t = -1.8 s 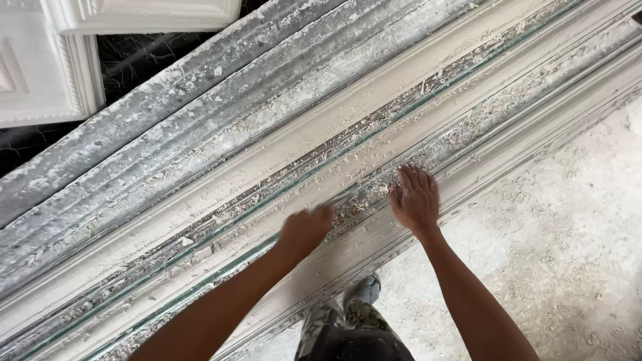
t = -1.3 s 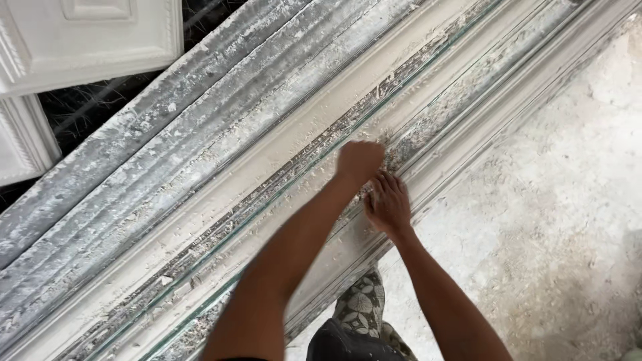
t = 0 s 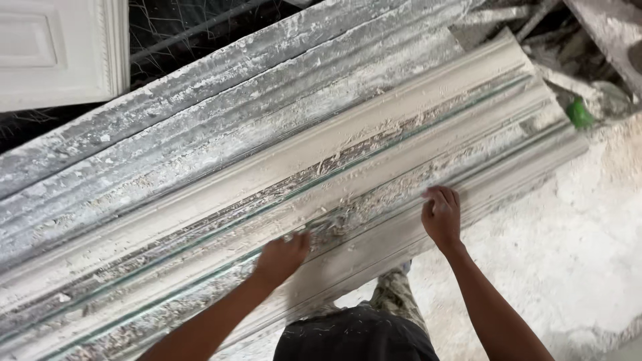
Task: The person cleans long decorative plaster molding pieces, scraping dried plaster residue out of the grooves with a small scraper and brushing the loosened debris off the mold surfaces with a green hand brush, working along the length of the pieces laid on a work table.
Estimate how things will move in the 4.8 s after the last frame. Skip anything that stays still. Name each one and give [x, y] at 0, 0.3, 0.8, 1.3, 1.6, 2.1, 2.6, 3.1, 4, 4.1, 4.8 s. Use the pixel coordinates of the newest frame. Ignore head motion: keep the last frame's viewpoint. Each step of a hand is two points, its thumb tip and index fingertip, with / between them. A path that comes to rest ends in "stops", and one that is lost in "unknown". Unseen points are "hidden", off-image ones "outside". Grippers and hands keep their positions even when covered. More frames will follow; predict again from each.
small metal scraper: [307, 230] [335, 218] [322, 219] [325, 220] [336, 214] [364, 209] [376, 202] [412, 181] [415, 186] [418, 187] [413, 187]
left hand: [303, 244]/[311, 227] [321, 235]/[329, 215] [315, 235]/[322, 218] [318, 239]/[326, 221] [328, 234]/[338, 215] [347, 229]/[356, 213] [373, 222]/[379, 203] [395, 205]/[402, 187] [411, 210]/[414, 192] [406, 208]/[411, 191] [412, 204]/[410, 189]
right hand: [433, 200]/[426, 196] [443, 171]/[445, 152] [445, 173]/[449, 152] [445, 179]/[447, 157] [446, 182]/[448, 161] [446, 182]/[448, 160] [447, 181]/[449, 160] [446, 181]/[452, 159] [466, 177]/[468, 156] [500, 159]/[502, 139] [527, 135]/[535, 115]

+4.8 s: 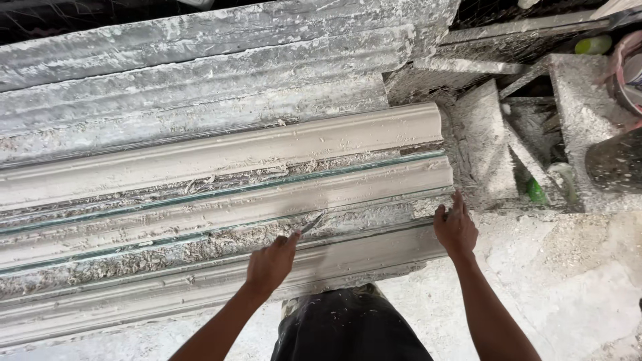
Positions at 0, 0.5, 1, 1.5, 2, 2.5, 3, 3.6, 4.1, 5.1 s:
small metal scraper: [303, 230] [363, 225] [411, 212] [431, 211] [419, 209] [436, 210] [329, 244] [332, 237] [333, 217] [312, 231]
left hand: [294, 247]/[300, 230] [346, 239]/[356, 223] [395, 230]/[403, 216] [414, 232]/[419, 214] [419, 232]/[425, 211] [422, 235]/[435, 212] [331, 258]/[327, 235] [360, 254]/[330, 243] [363, 218]/[338, 221] [312, 234]/[320, 233]
right hand: [444, 208]/[461, 190] [444, 208]/[462, 188] [448, 208]/[457, 191] [452, 210]/[454, 193] [451, 211]/[453, 193] [444, 211]/[458, 196] [447, 208]/[452, 194] [436, 204]/[451, 182] [426, 196]/[436, 178] [430, 191]/[430, 189]

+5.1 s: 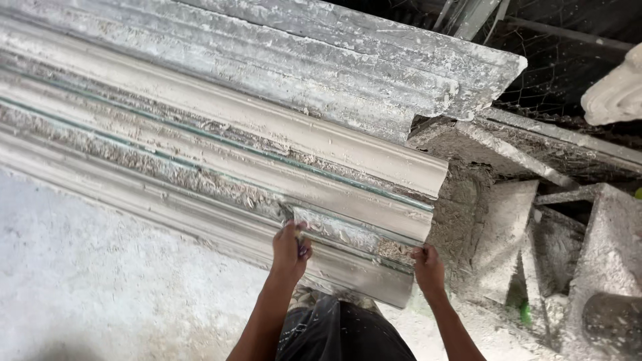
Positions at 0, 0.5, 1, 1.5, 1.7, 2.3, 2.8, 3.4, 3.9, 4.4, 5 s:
small metal scraper: [292, 221] [264, 211] [281, 202] [278, 198] [281, 200] [301, 202] [280, 204] [284, 205] [323, 217] [375, 237] [311, 212]
left hand: [291, 223]/[298, 226] [259, 220]/[263, 209] [266, 197]/[282, 194] [255, 198]/[271, 194] [256, 197]/[273, 195] [286, 195]/[275, 193] [250, 201]/[271, 199] [267, 206]/[289, 204] [292, 214]/[312, 211] [353, 235]/[367, 233] [286, 211]/[306, 208]
right hand: [417, 246]/[419, 245] [415, 264]/[437, 260] [412, 265]/[433, 261] [415, 265]/[440, 260] [414, 267]/[436, 263] [416, 273]/[437, 267] [415, 275]/[435, 268] [414, 272]/[435, 267] [415, 267]/[432, 263] [413, 266]/[432, 261] [411, 266]/[427, 261]

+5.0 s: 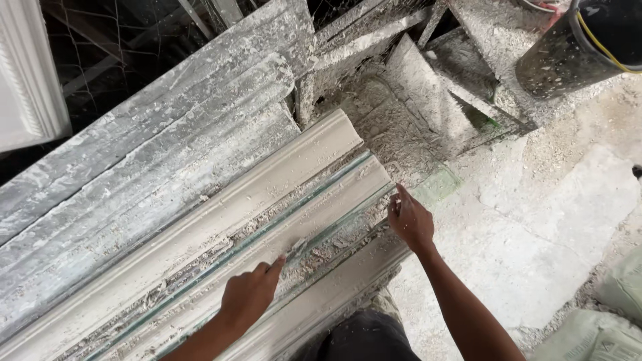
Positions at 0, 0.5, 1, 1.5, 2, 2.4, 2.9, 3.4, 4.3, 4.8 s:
small metal scraper: [290, 253] [319, 227] [357, 215] [372, 206] [298, 292] outside outside outside outside outside
left hand: [273, 277]/[283, 255] [302, 246]/[318, 225] [341, 236]/[357, 213] [356, 225]/[360, 213] [306, 298]/[297, 281] outside outside outside outside outside
right hand: [392, 200]/[398, 184] [393, 199]/[398, 182] [394, 203]/[397, 188] [393, 203]/[396, 202] [388, 192]/[391, 188] [352, 228]/[347, 214] outside outside outside outside

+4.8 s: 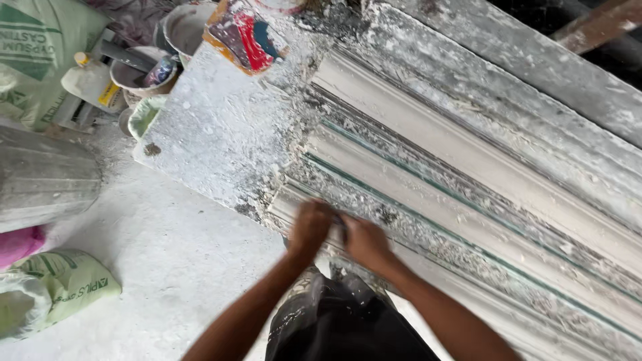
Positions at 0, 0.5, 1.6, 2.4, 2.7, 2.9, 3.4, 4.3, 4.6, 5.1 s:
small metal scraper: [335, 218] [308, 202] [309, 183] [349, 205] [333, 195] [392, 227] [327, 200] [397, 253] [328, 218] [365, 228]
left hand: [321, 216]/[323, 213] [294, 207]/[297, 191] [309, 206]/[308, 211] [337, 206]/[334, 201] [323, 199]/[331, 194] [382, 234]/[384, 222] [315, 202]/[327, 191] [371, 249]/[386, 244] [300, 210]/[322, 211] [344, 223]/[362, 222]
right hand: [345, 235]/[338, 213] [317, 219]/[317, 200] [331, 227]/[319, 218] [436, 294]/[473, 302] [429, 282]/[475, 299] [434, 288]/[478, 304] [432, 293]/[477, 310] [433, 297]/[477, 312] stops

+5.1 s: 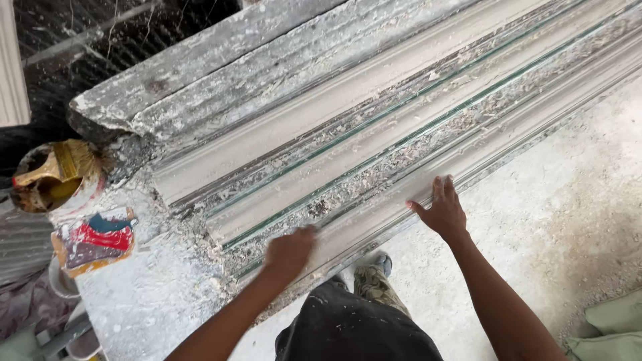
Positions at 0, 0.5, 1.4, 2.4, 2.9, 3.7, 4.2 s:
small metal scraper: [314, 230] [350, 204] [372, 194] [367, 197] [385, 187] [358, 197] [393, 189]
left hand: [298, 247]/[308, 229] [340, 217]/[343, 207] [350, 204]/[363, 190] [357, 212]/[361, 196] [369, 195]/[379, 183] [352, 206]/[356, 192] [371, 216]/[381, 191]
right hand: [406, 204]/[439, 175] [406, 206]/[439, 178] [404, 208]/[438, 181] [401, 211]/[435, 183] [396, 215]/[429, 189] [475, 165]/[508, 135] [472, 164]/[507, 133]

